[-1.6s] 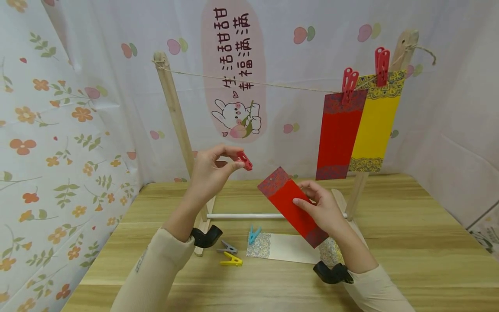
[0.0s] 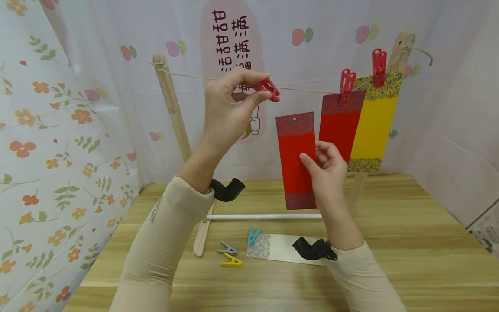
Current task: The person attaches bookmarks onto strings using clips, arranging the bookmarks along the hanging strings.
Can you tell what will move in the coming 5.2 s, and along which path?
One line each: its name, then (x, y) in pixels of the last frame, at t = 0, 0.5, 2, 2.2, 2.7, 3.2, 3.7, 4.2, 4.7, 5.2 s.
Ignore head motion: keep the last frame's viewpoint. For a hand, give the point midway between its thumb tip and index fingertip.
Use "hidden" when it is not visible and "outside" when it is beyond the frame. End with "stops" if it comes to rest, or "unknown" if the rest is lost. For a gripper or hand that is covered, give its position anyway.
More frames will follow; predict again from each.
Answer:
red bookmark: (298, 160) (298, 151) (303, 139) (303, 140) (301, 145) (302, 142) (299, 144) stops
red clip: (270, 89) (282, 78) (297, 90) (297, 90) (298, 97) stops
left hand: (274, 86) (285, 71) (303, 79) (304, 81) (304, 88) (304, 85) (300, 84) (279, 93) (259, 136) (232, 174)
right hand: (308, 148) (309, 138) (313, 130) (313, 130) (311, 136) (319, 140) (328, 144) (331, 155) (329, 172) (315, 191)

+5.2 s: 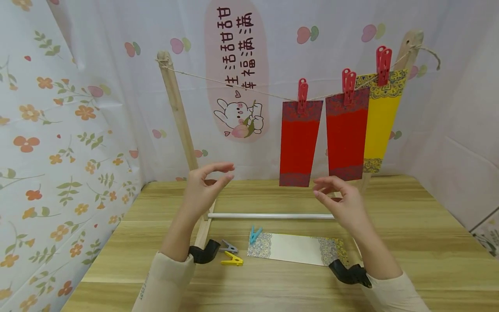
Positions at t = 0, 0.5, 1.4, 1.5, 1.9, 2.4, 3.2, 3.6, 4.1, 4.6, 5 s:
gray clip: (229, 247) (229, 247) (229, 247) (229, 247) (229, 247) (228, 247) (228, 246) (228, 246) (228, 243) (226, 237) (225, 232)
left hand: (236, 171) (223, 204) (219, 221) (218, 222) (222, 232) (226, 245) (225, 247) (224, 247) (225, 243) (228, 234) (228, 228)
right hand: (318, 188) (307, 206) (295, 236) (295, 238) (297, 247) (301, 252) (304, 253) (305, 252) (301, 243) (301, 240) (300, 238)

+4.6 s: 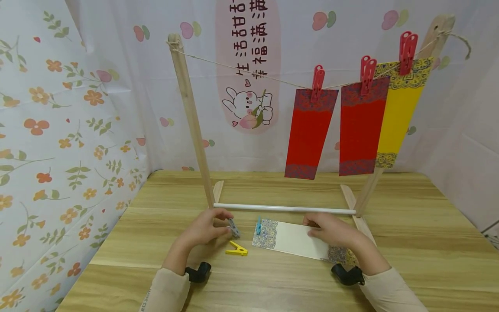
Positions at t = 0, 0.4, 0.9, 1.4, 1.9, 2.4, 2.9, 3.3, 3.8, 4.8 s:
gray clip: (233, 228) (232, 223) (232, 219) (235, 216) (233, 208) (232, 198) (238, 178) (244, 157) (242, 133) (251, 96)
cream bookmark with patterned ends: (298, 240) (296, 239) (295, 238) (292, 237) (290, 235) (283, 230) (279, 215) (279, 196) (280, 180) (279, 157)
left hand: (234, 225) (234, 220) (235, 215) (237, 214) (234, 207) (234, 197) (241, 175) (246, 156) (245, 132) (252, 91)
right hand: (308, 233) (307, 232) (305, 230) (304, 231) (302, 230) (298, 225) (296, 215) (296, 201) (297, 186) (294, 167)

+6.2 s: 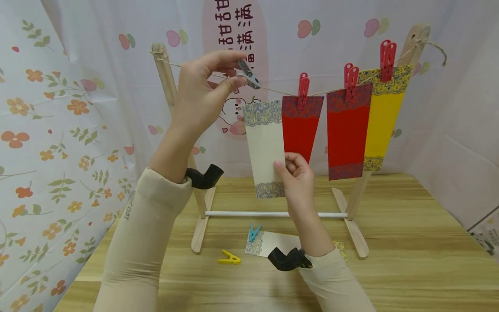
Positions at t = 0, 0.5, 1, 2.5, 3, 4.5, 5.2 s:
gray clip: (249, 75) (251, 71) (252, 78) (261, 87) stops
cream bookmark with patterned ends: (267, 151) (266, 145) (266, 140) (265, 140) (261, 142) stops
left hand: (249, 68) (253, 63) (258, 68) (269, 75) (256, 77) (236, 178) (253, 207)
right hand: (280, 160) (280, 153) (280, 149) (278, 152) (292, 166) (302, 206) (291, 235)

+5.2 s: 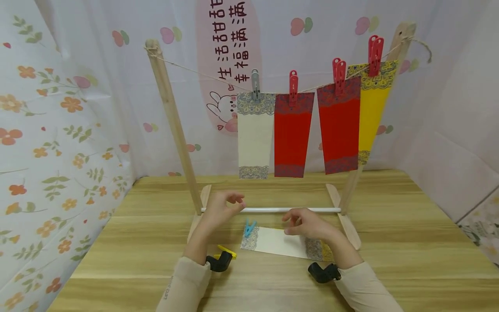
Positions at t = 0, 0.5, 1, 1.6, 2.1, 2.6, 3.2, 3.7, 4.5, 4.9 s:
cream bookmark with patterned ends: (281, 242) (281, 242) (279, 240) (280, 240) (280, 242) (280, 241) (281, 241) (279, 238) (273, 233) (269, 229)
blue clip: (249, 229) (249, 229) (249, 231) (250, 229) (250, 224) (249, 222) (248, 219) (241, 213) (229, 202) (228, 197)
left hand: (248, 202) (252, 214) (254, 222) (255, 225) (253, 228) (251, 226) (254, 217) (247, 207) (235, 197) (233, 193)
right hand: (286, 228) (285, 239) (286, 244) (288, 246) (288, 247) (287, 245) (286, 241) (285, 237) (283, 232) (281, 229)

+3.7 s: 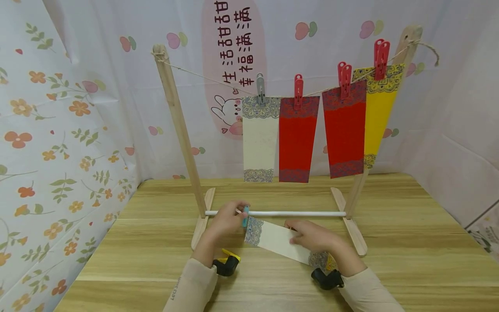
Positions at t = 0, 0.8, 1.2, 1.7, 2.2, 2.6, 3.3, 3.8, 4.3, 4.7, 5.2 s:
cream bookmark with patterned ends: (285, 242) (281, 237) (276, 233) (272, 230) (261, 216) (255, 202) (247, 183) (240, 167) (235, 157) (233, 152) (233, 143)
blue clip: (246, 217) (234, 205) (232, 200) (225, 192) (210, 176) (208, 163) (205, 130) (212, 109) (208, 86) (215, 75) (226, 77)
left hand: (251, 211) (239, 200) (237, 196) (228, 186) (214, 168) (212, 156) (210, 124) (215, 102) (214, 78) (220, 66) (230, 66)
right hand: (289, 241) (288, 236) (286, 233) (282, 230) (273, 220) (265, 206) (257, 188) (249, 174) (243, 164) (241, 160) (240, 153)

